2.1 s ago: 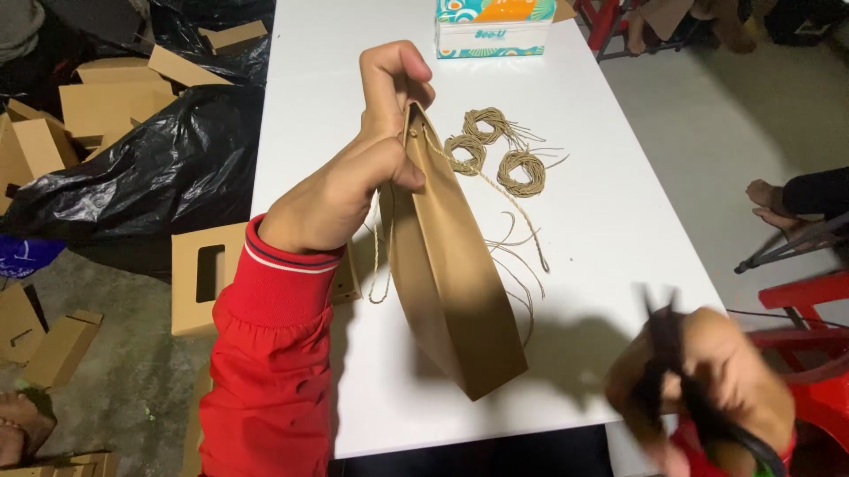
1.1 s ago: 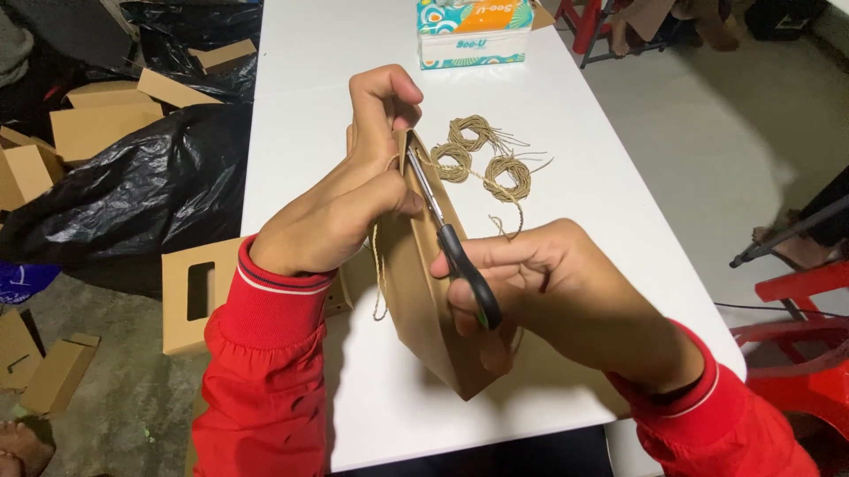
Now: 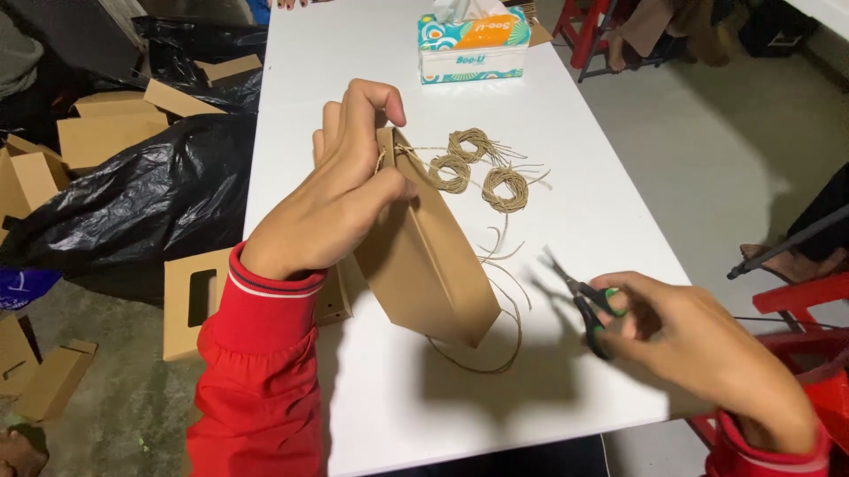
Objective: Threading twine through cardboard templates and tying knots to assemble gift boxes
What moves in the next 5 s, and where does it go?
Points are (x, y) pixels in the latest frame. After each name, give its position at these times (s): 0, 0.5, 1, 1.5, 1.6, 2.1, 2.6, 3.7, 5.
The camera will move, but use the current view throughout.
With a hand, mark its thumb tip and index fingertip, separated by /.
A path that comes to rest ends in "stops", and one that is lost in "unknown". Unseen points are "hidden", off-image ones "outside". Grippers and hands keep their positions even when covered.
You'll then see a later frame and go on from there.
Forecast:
black and green scissors: (584, 299) (562, 312) stops
brown cardboard gift box with twine: (424, 252) (425, 253) (415, 258) (395, 243) (389, 241) (371, 234) (369, 225) (380, 227) (377, 218)
length of jute twine: (444, 151) (445, 154) (446, 169) (432, 168) (426, 168) (427, 185) (444, 208) (516, 192) (419, 134)
left hand: (396, 189)/(398, 137) (392, 190)/(394, 142) (385, 189)/(390, 140) (369, 176)/(367, 123) (362, 176)/(359, 119) (346, 175)/(341, 114) (368, 166)/(352, 122) (415, 195)/(418, 153) (410, 117)/(411, 108)
right hand: (605, 335)/(589, 308) (617, 245)/(589, 200) (495, 175)/(479, 187) (509, 194)/(502, 223) (499, 205)/(495, 232) (503, 232)/(494, 247) (526, 266)/(500, 278) (622, 221)/(606, 233) (438, 145)/(433, 72)

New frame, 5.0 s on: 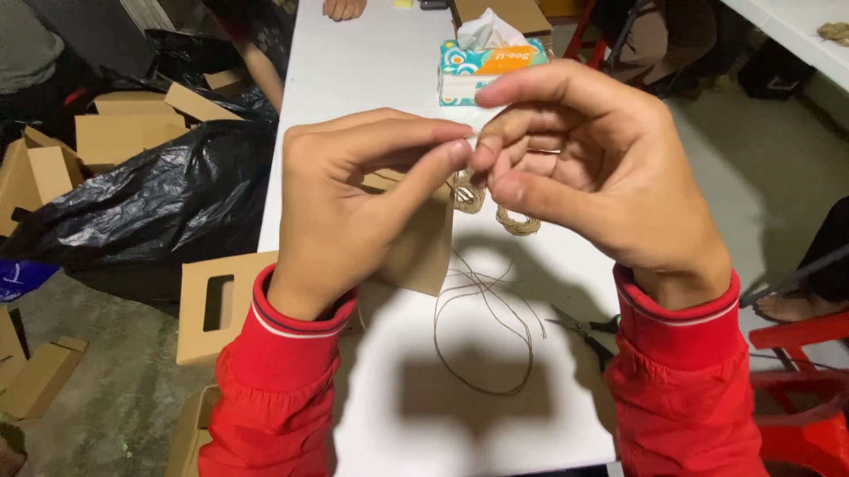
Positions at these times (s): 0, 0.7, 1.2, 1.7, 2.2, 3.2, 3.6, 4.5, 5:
length of jute twine: (471, 166) (487, 142) (485, 148) (474, 181) (463, 162) (461, 175) (453, 170) (490, 150) (486, 149)
left hand: (465, 150)/(467, 142) (483, 167)/(481, 155) (471, 150)/(477, 112) (474, 177)/(480, 144) (445, 149)/(433, 163) (460, 148)/(448, 156) (417, 136)/(394, 98) (471, 162)/(467, 134) (475, 152)/(456, 102)
right hand: (489, 177)/(486, 110) (496, 121)/(496, 116) (494, 136)/(494, 150) (479, 197)/(478, 217) (479, 157)/(469, 165) (458, 163)/(461, 151) (463, 162)/(463, 168) (491, 129)/(502, 153) (494, 129)/(503, 156)

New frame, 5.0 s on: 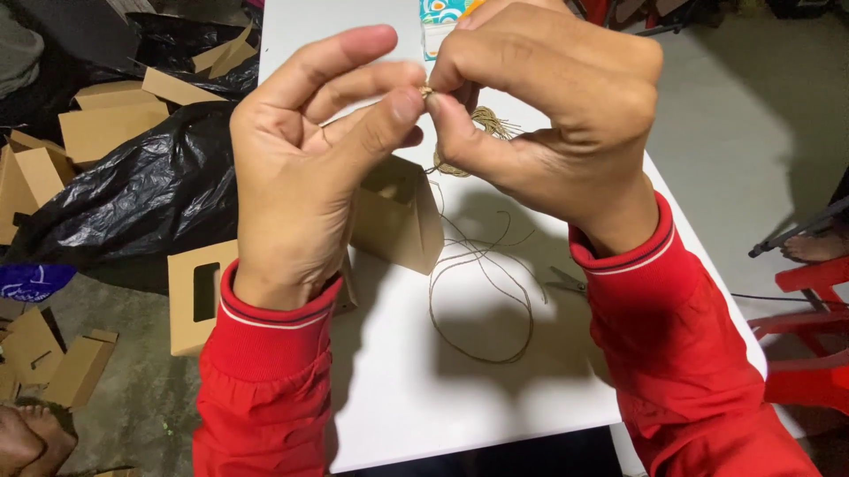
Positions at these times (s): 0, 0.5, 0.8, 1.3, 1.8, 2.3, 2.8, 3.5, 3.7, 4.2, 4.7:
brown cardboard gift box with twine: (394, 215) (394, 215) (394, 215) (394, 215) (394, 215) (394, 215) (394, 215) (394, 215) (389, 220) (387, 227) (377, 219)
length of jute twine: (426, 95) (410, 140) (418, 148) (408, 130) (404, 124) (406, 128) (413, 111) (399, 107) (427, 106) (473, 49) (498, 31)
left hand: (412, 101)/(389, 41) (418, 147)/(395, 141) (415, 145)/(399, 149) (389, 134)/(379, 148) (403, 152)/(400, 91) (397, 119)/(392, 139) (396, 122)/(397, 125) (440, 167)/(381, 73) (449, 180)/(444, 145) (418, 130)/(412, 128) (413, 116)/(402, 123)
right hand: (428, 68)/(444, 101) (402, 124)/(417, 129) (402, 141)/(417, 140) (414, 116)/(439, 123) (422, 104)/(441, 118) (413, 107)/(430, 112) (426, 91)/(442, 102) (409, 99)/(409, 106) (419, 76)/(428, 83) outside outside

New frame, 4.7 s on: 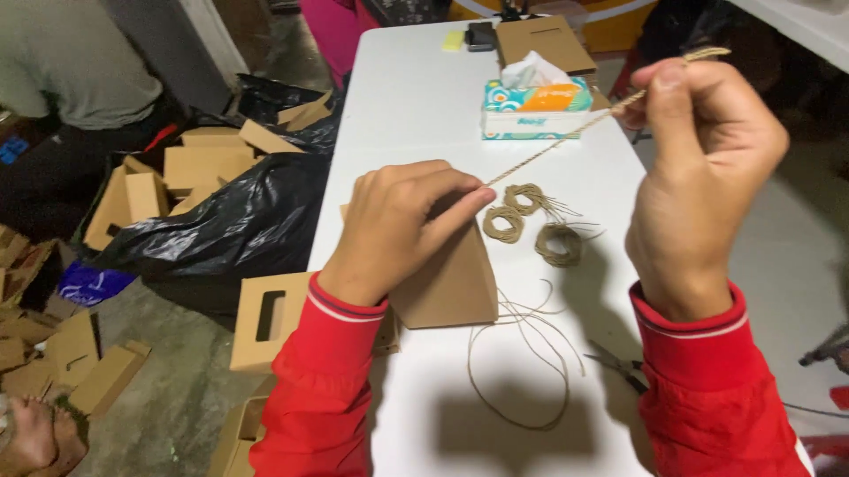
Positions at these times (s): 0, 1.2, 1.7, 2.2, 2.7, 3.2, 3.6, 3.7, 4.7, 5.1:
brown cardboard gift box with twine: (444, 272) (516, 287) (500, 268) (472, 224) (454, 203) (478, 255) (533, 331) (536, 337) (553, 308) (536, 295)
length of jute twine: (564, 138) (609, 132) (591, 139) (615, 105) (613, 73) (510, 232) (528, 221) (522, 220) (560, 236) (543, 261)
left hand: (488, 193)/(475, 196) (522, 223)/(518, 221) (504, 229)/(514, 180) (459, 185)/(449, 172) (399, 120)/(408, 119) (511, 217)/(493, 177) (554, 249)/(491, 130) (562, 250)/(492, 133) (566, 240)/(550, 231) (512, 213)/(521, 223)
right hand: (664, 63)/(643, 90) (713, 41)/(678, 62) (723, 42)/(694, 62) (783, 33)/(772, 51) (767, 42)/(753, 50) (500, 252)/(502, 265) (505, 244)/(495, 236) (509, 230)/(499, 229) (519, 186)/(533, 180) (523, 167)/(534, 163)

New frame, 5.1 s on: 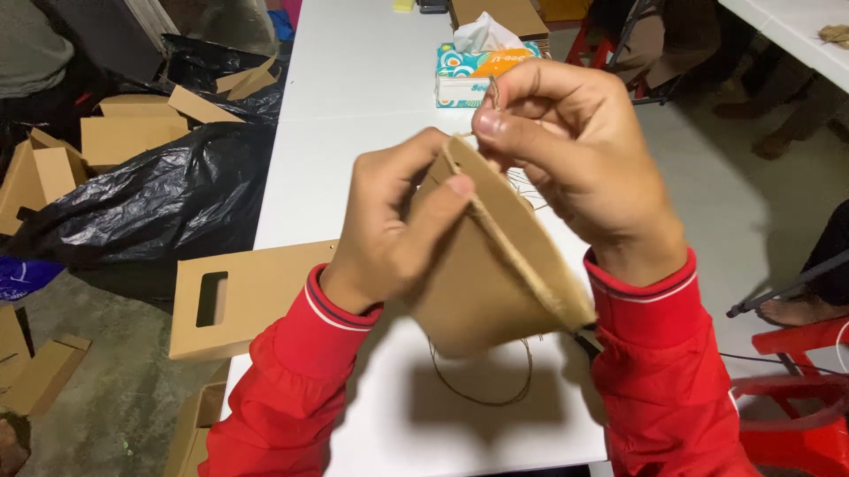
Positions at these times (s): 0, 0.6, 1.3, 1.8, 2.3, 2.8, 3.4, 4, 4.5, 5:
brown cardboard gift box with twine: (488, 258) (366, 303) (399, 307) (421, 305) (479, 300) (450, 312) (424, 286) outside outside (241, 448)
length of jute twine: (497, 225) (341, 238) (390, 263) (387, 235) (407, 227) (391, 266) (382, 269) outside hidden hidden
left hand: (463, 174)/(474, 187) (384, 166)/(408, 153) (428, 170)/(445, 164) (425, 146)/(431, 141) (403, 152)/(420, 149) (395, 161)/(410, 155) (370, 177)/(382, 160) outside outside outside
right hand: (475, 126)/(486, 121) (446, 157)/(461, 167) (451, 177)/(432, 170) (414, 193)/(407, 167) (418, 179)/(434, 171) (416, 192)/(424, 183) (392, 198)/(399, 183) outside/(585, 440) outside outside

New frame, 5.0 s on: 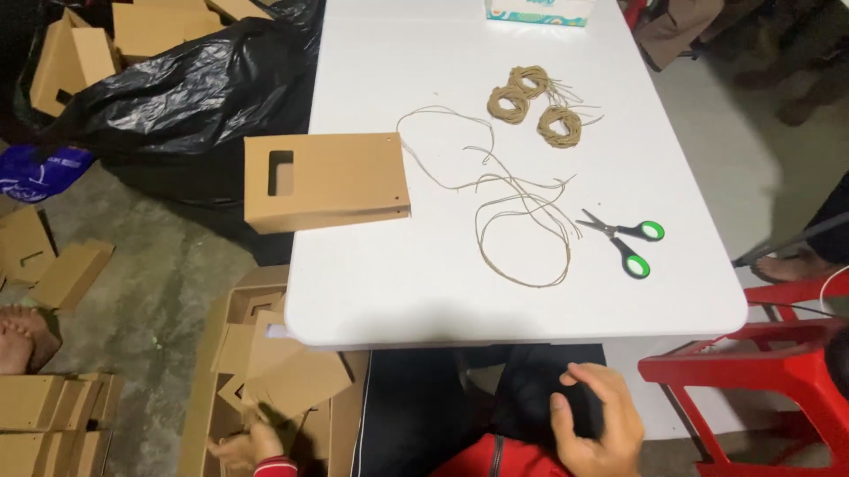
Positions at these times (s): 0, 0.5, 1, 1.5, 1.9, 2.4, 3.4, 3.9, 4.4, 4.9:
brown cardboard gift box with window: (328, 179) (325, 182) (359, 193) (370, 152) (362, 190) (352, 198) (345, 180) (353, 197) (336, 204) (352, 189)
brown cardboard gift box: hidden hidden hidden hidden hidden hidden hidden hidden (309, 413) (267, 389)
left hand: (244, 405)/(204, 439) (273, 187)/(242, 186) (224, 303)/(234, 277) (355, 299)/(360, 304) (365, 225)/(361, 229) (325, 226)/(307, 217) unknown
right hand: (562, 389)/(572, 368) (461, 217)/(462, 186) (396, 227)/(385, 175) (391, 174)/(381, 130) (384, 198)/(375, 156) (380, 203)/(374, 168) (415, 205)/(373, 156) (390, 211)/(372, 166) (383, 226)/(363, 188) (392, 214)/(385, 176)

